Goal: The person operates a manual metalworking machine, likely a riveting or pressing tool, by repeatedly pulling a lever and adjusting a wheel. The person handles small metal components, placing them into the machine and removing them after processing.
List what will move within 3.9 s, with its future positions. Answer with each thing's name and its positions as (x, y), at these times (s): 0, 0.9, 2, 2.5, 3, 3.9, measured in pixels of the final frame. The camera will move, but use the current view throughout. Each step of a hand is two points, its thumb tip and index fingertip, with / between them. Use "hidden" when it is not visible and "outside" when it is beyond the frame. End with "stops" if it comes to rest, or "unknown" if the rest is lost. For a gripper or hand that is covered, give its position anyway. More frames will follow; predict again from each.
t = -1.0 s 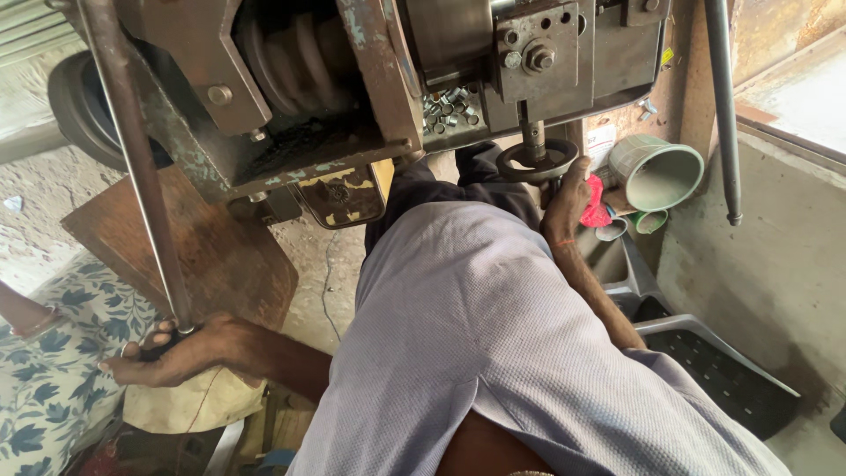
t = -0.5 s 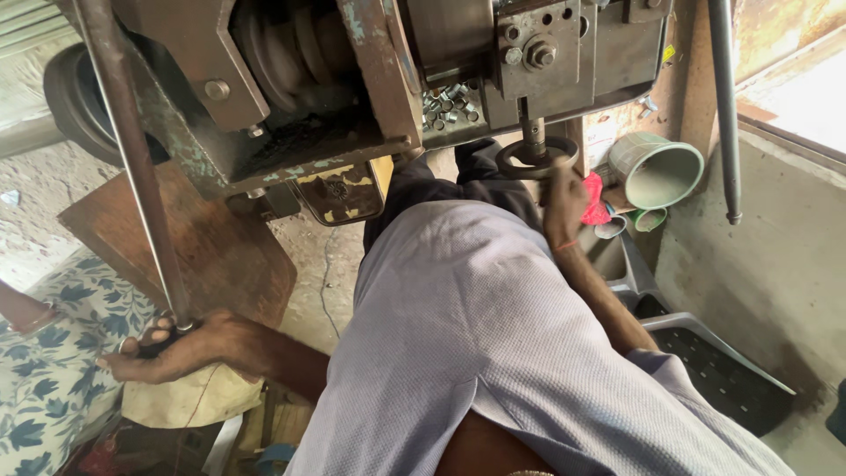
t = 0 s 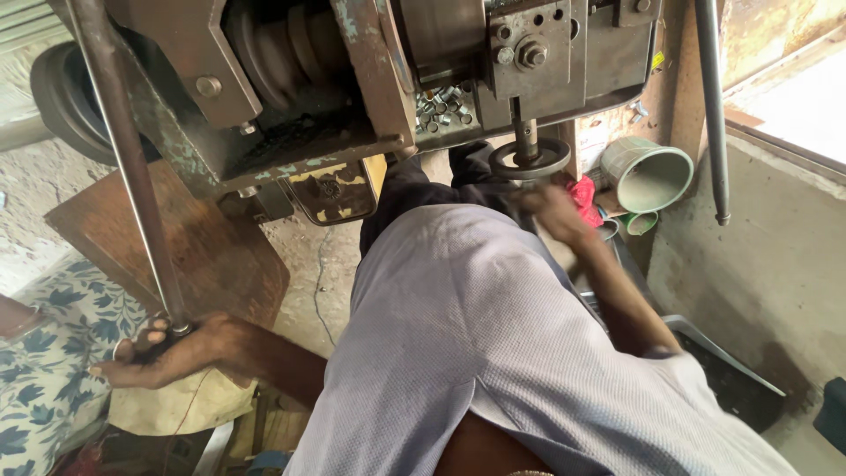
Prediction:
right hand: (529, 190)/(520, 190) (498, 179)/(502, 182) (543, 166)/(537, 161) (525, 164)/(521, 157) (505, 170)/(506, 166) (490, 169)/(498, 170)

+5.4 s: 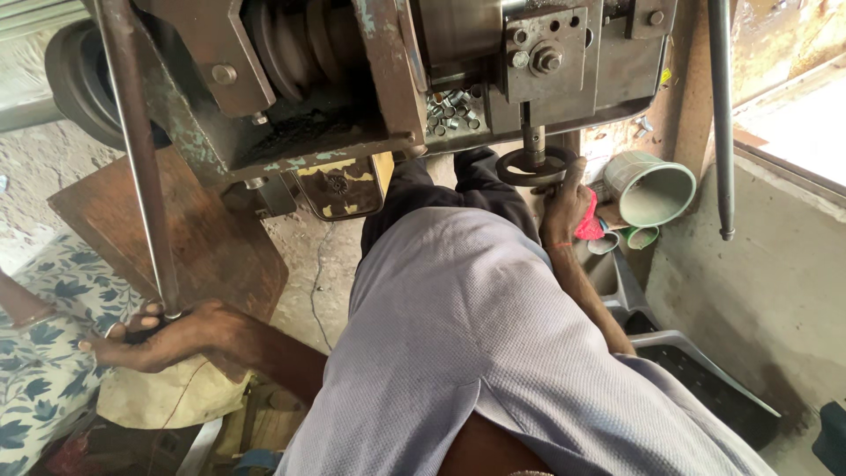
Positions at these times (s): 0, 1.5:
right hand: (584, 162)/(547, 171) (525, 190)/(521, 181)

